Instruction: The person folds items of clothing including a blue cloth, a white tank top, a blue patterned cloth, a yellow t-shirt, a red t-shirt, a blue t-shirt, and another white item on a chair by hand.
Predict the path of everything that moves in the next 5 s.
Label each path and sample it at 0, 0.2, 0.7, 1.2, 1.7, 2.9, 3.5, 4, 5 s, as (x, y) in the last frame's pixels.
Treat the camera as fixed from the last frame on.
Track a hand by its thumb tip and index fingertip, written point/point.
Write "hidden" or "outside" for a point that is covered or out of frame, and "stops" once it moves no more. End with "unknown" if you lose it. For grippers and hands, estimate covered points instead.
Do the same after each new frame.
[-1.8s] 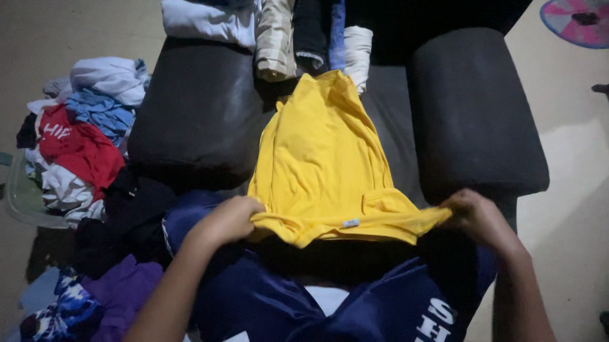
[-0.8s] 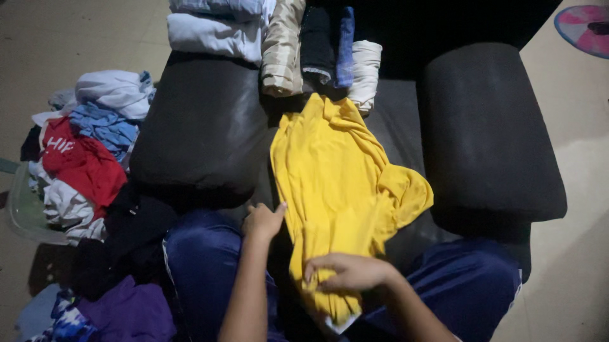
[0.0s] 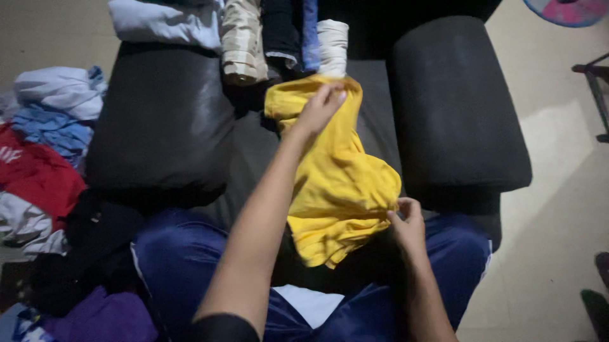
yellow t-shirt: (338, 176) (332, 181) (324, 175) (316, 159) (319, 162) (310, 163) (312, 153) (315, 161) (231, 129)
left hand: (338, 99)/(336, 91) (298, 180)/(288, 167) (278, 227)/(281, 229) (323, 234)/(318, 201) (323, 207)/(319, 194) (310, 212)/(310, 189) (314, 196)/(315, 171) (308, 183)/(311, 169) (228, 134)/(198, 128)
right hand: (381, 210)/(390, 199) (379, 199)/(398, 180) (360, 196)/(364, 182) (332, 235)/(335, 209) (325, 236)/(328, 207) (311, 205)/(312, 201) (316, 188)/(317, 170) (319, 194)/(314, 164) (242, 140)/(243, 108)

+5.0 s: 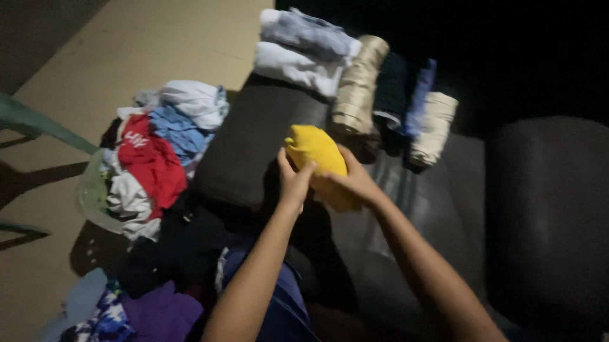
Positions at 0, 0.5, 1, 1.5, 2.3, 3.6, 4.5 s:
yellow t-shirt: (320, 161) (271, 77) (280, 70) (285, 66) (279, 105) (303, 75) (294, 86)
red t-shirt with white lettering: (152, 161) (152, 161) (152, 161) (152, 161) (140, 151) (292, 184) (370, 226)
left hand: (312, 163)/(284, 150) (275, 94)/(286, 88) (283, 95)/(263, 74) (285, 104)/(274, 73) (175, 172)/(173, 172) (301, 113)/(303, 83) (316, 209)/(319, 193)
right hand: (324, 173)/(332, 143) (285, 94)/(283, 53) (287, 98)/(287, 64) (303, 89)/(289, 58) (191, 176)/(182, 165) (377, 145)/(372, 144) (441, 241)/(449, 229)

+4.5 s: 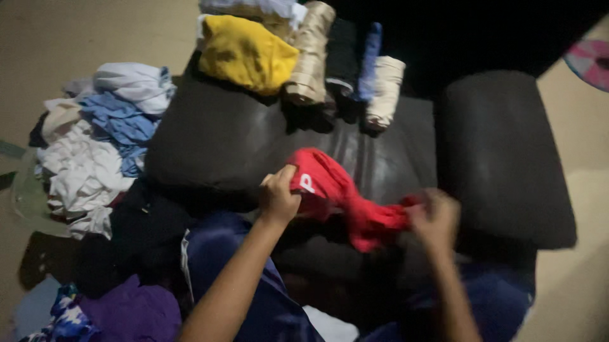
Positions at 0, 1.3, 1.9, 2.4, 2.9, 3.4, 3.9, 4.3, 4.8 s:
red t-shirt with white lettering: (347, 198) (349, 202) (345, 218) (346, 222) (362, 249) (383, 253) (376, 229) (384, 257) (378, 274)
left hand: (293, 186)/(295, 170) (347, 251)/(340, 261) (291, 212)/(300, 209) (310, 228)/(318, 225) (283, 226)/(293, 224) outside (364, 270)/(353, 237) outside outside/(378, 335)
right hand: (415, 208)/(422, 195) (380, 243)/(373, 237) (426, 235)/(438, 223) (409, 244)/(395, 238) (481, 249)/(473, 247) (348, 250)/(344, 240) (360, 246)/(351, 235) (367, 207)/(357, 200) (348, 219)/(340, 215)

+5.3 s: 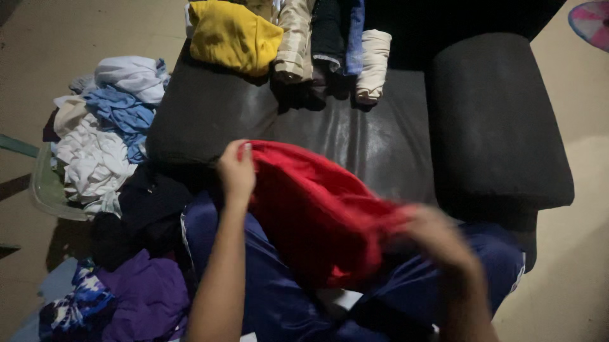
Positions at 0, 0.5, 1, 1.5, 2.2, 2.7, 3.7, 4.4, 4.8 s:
red t-shirt with white lettering: (319, 211) (306, 208) (323, 216) (325, 216) (333, 175) (347, 70) (364, 111) (345, 170) (350, 139)
left hand: (247, 143)/(246, 140) (357, 212)/(359, 188) (257, 198)/(276, 189) (266, 214)/(294, 198) (211, 134)/(230, 114) (195, 32)/(211, 19) (195, 117)/(208, 126) (266, 205)/(276, 201) (289, 148)/(271, 132)
right hand: (387, 225)/(376, 227) (361, 224)/(357, 198) (392, 203)/(387, 190) (347, 232)/(345, 220) (469, 153)/(450, 137) (523, 50)/(534, 20) (547, 153)/(535, 133) (436, 214)/(432, 208) (407, 143)/(425, 127)

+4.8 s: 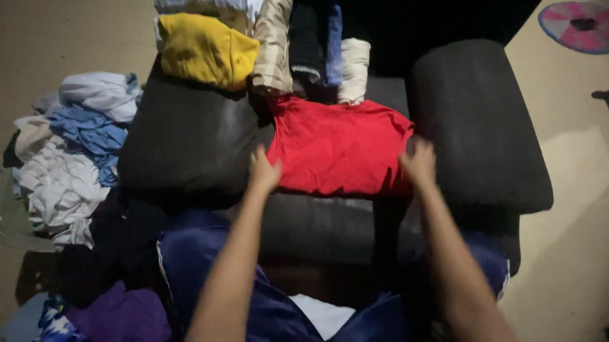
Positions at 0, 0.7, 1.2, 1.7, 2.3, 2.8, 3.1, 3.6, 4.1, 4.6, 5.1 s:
red t-shirt with white lettering: (341, 148) (334, 172) (372, 163) (352, 178) (347, 163) (345, 157) (345, 149) (337, 153) stops
left hand: (279, 160)/(260, 144) (275, 188)/(258, 178) (349, 82)/(356, 76) (321, 156)/(319, 156) (308, 211)/(312, 207) (310, 186)/(307, 179) (337, 202)/(338, 189) (323, 187)/(319, 181) (323, 184)/(322, 184) (324, 191)/(324, 181) (327, 175)/(326, 167)
right hand: (399, 150)/(415, 133) (380, 212)/(392, 198) (427, 207)/(406, 189) (304, 251)/(302, 245) (379, 217)/(382, 204) (346, 227)/(342, 199) (350, 194)/(351, 192) (336, 197)/(334, 186) (334, 188)/(337, 182) (331, 185)/(336, 183) (333, 174)/(337, 172)

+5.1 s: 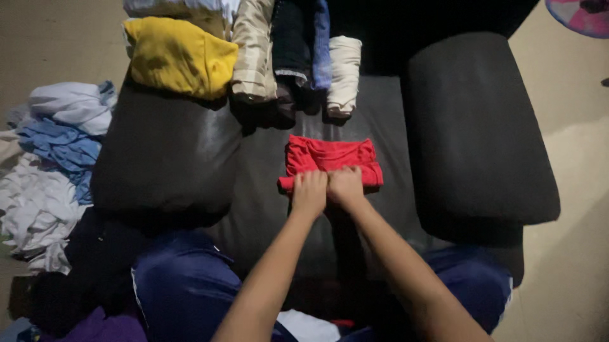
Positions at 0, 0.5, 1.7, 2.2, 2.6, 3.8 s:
red t-shirt with white lettering: (331, 162) (333, 159) (318, 92) (315, 37) (312, 44) (312, 44)
left hand: (322, 185)/(321, 175) (323, 167)/(321, 168) (281, 158)/(277, 143) (295, 163)/(293, 152) (259, 166)/(257, 159) (84, 160)/(95, 156)
right hand: (329, 182)/(333, 179) (332, 183)/(332, 165) (325, 99)/(332, 74) (307, 67)/(309, 41) (251, 142)/(244, 131) (113, 170)/(107, 166)

